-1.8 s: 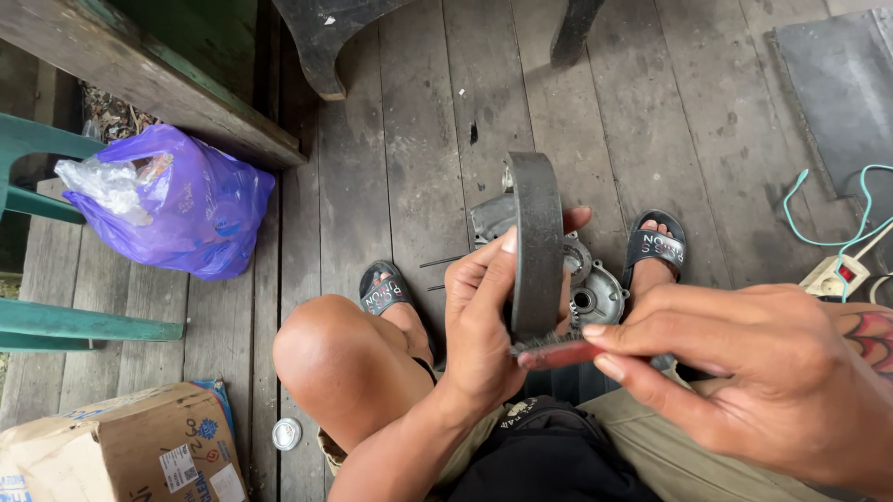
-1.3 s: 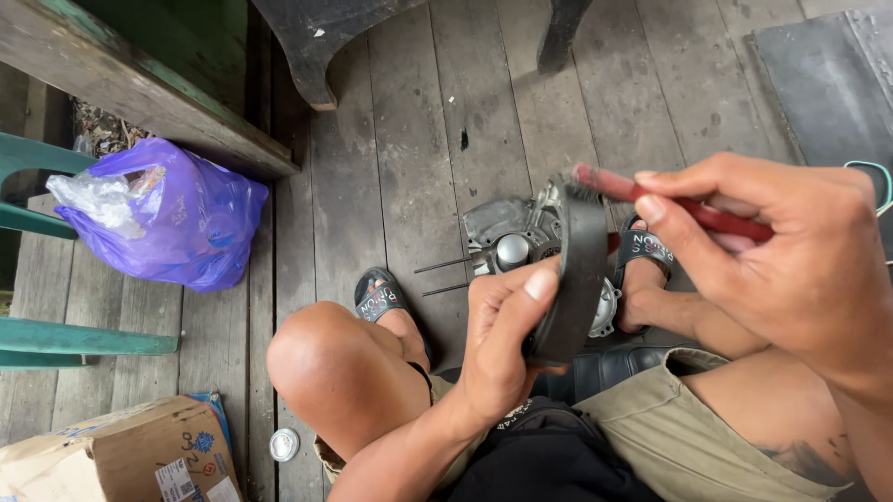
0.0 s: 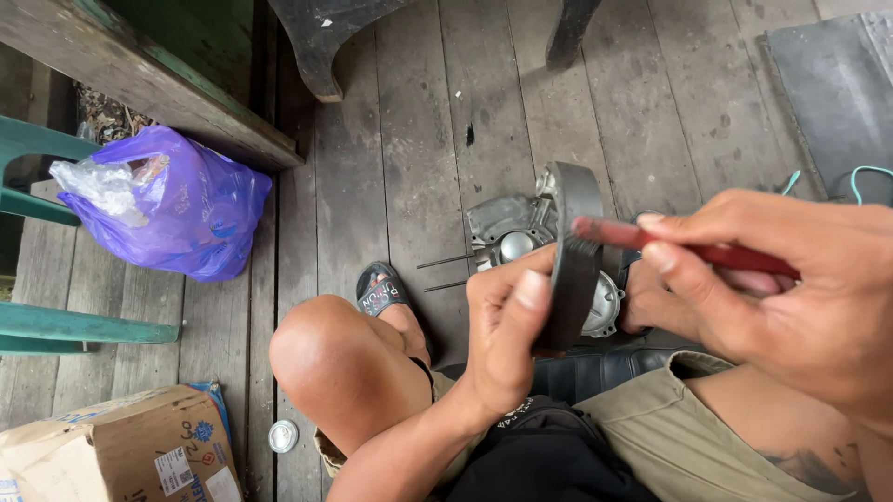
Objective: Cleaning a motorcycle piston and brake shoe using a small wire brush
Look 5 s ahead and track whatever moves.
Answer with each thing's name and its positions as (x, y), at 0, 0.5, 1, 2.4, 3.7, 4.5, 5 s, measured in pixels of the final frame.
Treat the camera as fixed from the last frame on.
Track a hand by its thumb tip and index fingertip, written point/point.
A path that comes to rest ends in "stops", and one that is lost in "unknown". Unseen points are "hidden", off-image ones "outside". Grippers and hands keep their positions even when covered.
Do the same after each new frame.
curved metal brake shoe: (576, 259) (604, 263) (562, 239) (538, 225) (487, 208) (471, 206) (496, 208)
small red wire brush: (684, 247) (717, 208) (727, 222) (606, 295) (555, 309) (566, 322) (549, 256)
left hand: (538, 283)/(601, 264) (602, 325)/(627, 286) (520, 246)/(622, 232) (488, 222)/(575, 218) (448, 220)/(542, 198) (427, 226)/(520, 199) (462, 233)/(551, 216)
right hand: (656, 256)/(658, 243) (691, 214)/(685, 194) (701, 246)/(722, 182) (622, 307)/(599, 283) (599, 355)/(549, 299) (609, 365)/(554, 316) (578, 300)/(534, 236)

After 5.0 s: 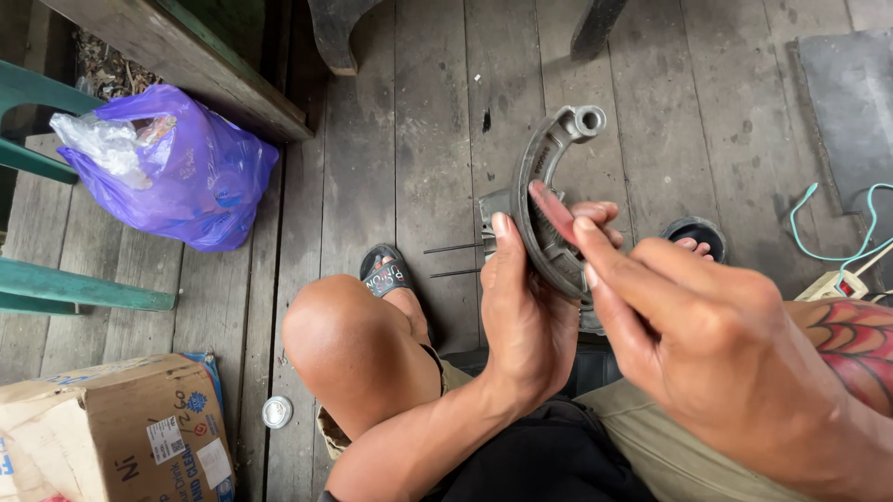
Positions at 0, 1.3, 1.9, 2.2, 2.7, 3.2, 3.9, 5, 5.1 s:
curved metal brake shoe: (532, 195) (509, 190) (544, 215) (548, 217) (504, 203) (538, 218) (575, 224) (550, 221) (552, 221)
small red wire brush: (586, 248) (582, 314) (636, 236) (647, 219) (590, 342) (696, 220) (637, 274) (723, 225) (725, 225)
left hand: (494, 218)/(589, 207) (476, 191)/(542, 250) (541, 231)/(574, 247) (555, 244)/(582, 230) (479, 218)/(567, 202) (539, 240)/(592, 225) (542, 244)/(611, 258) (485, 237)/(601, 234) (492, 225)/(607, 237)
right hand: (610, 297)/(573, 227) (612, 360)/(564, 300) (647, 264)/(613, 206) (663, 255)/(626, 195) (631, 386)/(571, 336) (704, 249)/(666, 191) (648, 302)/(611, 245) (739, 253)/(714, 194) (735, 253)/(712, 191)

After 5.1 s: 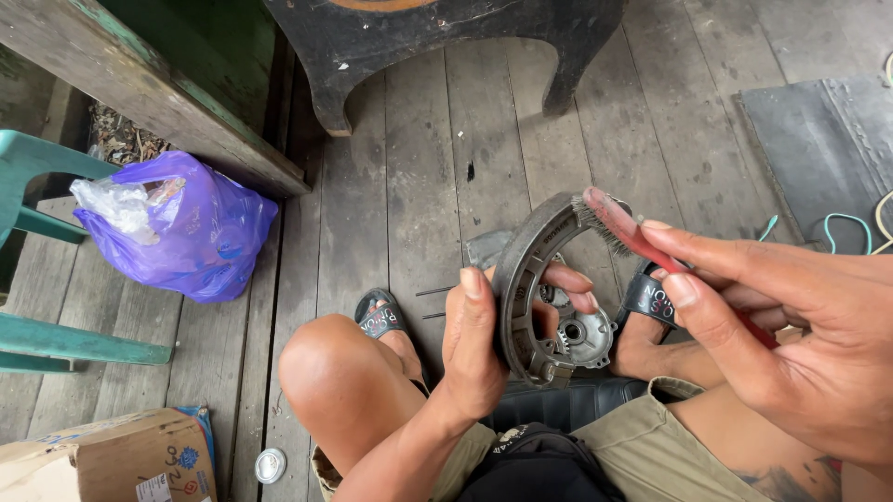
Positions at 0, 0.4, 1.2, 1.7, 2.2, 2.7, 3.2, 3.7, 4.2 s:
curved metal brake shoe: (522, 265) (526, 266) (473, 246) (494, 247) (482, 273) (507, 261) (460, 254) (485, 263) (489, 251)
small red wire brush: (673, 265) (625, 312) (628, 357) (596, 310) (586, 274) (622, 235) (580, 301) (624, 285) (634, 322)
left hand: (467, 271)/(574, 277) (483, 267)/(575, 290) (432, 239)/(504, 215) (462, 259)/(497, 227) (510, 292)/(504, 245) (515, 278)/(528, 234) (467, 273)/(470, 223) (495, 282)/(501, 237) (482, 269)/(501, 226)
right hand: (685, 290)/(659, 236) (628, 338)/(596, 287) (635, 374)/(598, 319) (606, 327)/(591, 277) (592, 295)/(577, 251) (625, 260)/(624, 207) (588, 320)/(558, 280) (626, 310)/(602, 260) (634, 349)/(575, 302)

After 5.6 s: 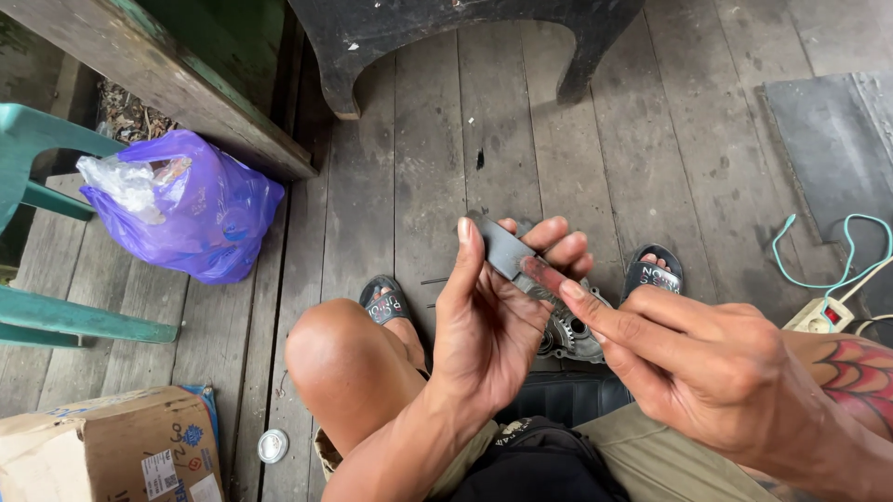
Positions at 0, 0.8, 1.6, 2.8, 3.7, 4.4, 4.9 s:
curved metal brake shoe: (508, 254) (476, 241) (511, 258) (500, 256) (498, 253) (478, 250) (540, 267)
small red wire brush: (593, 308) (628, 333) (605, 317) (615, 323) (606, 326) (599, 372) (587, 311)
left hand: (460, 226)/(511, 227) (425, 214)/(464, 213) (471, 227)/(503, 235) (459, 226)/(492, 230) (458, 224)/(486, 226) (434, 219)/(464, 222) (500, 231)/(542, 255)
right hand: (617, 337)/(569, 297) (645, 359)/(596, 318) (631, 351)/(575, 303) (641, 365)/(582, 310) (632, 365)/(572, 311) (623, 388)/(547, 340) (600, 328)/(564, 297)

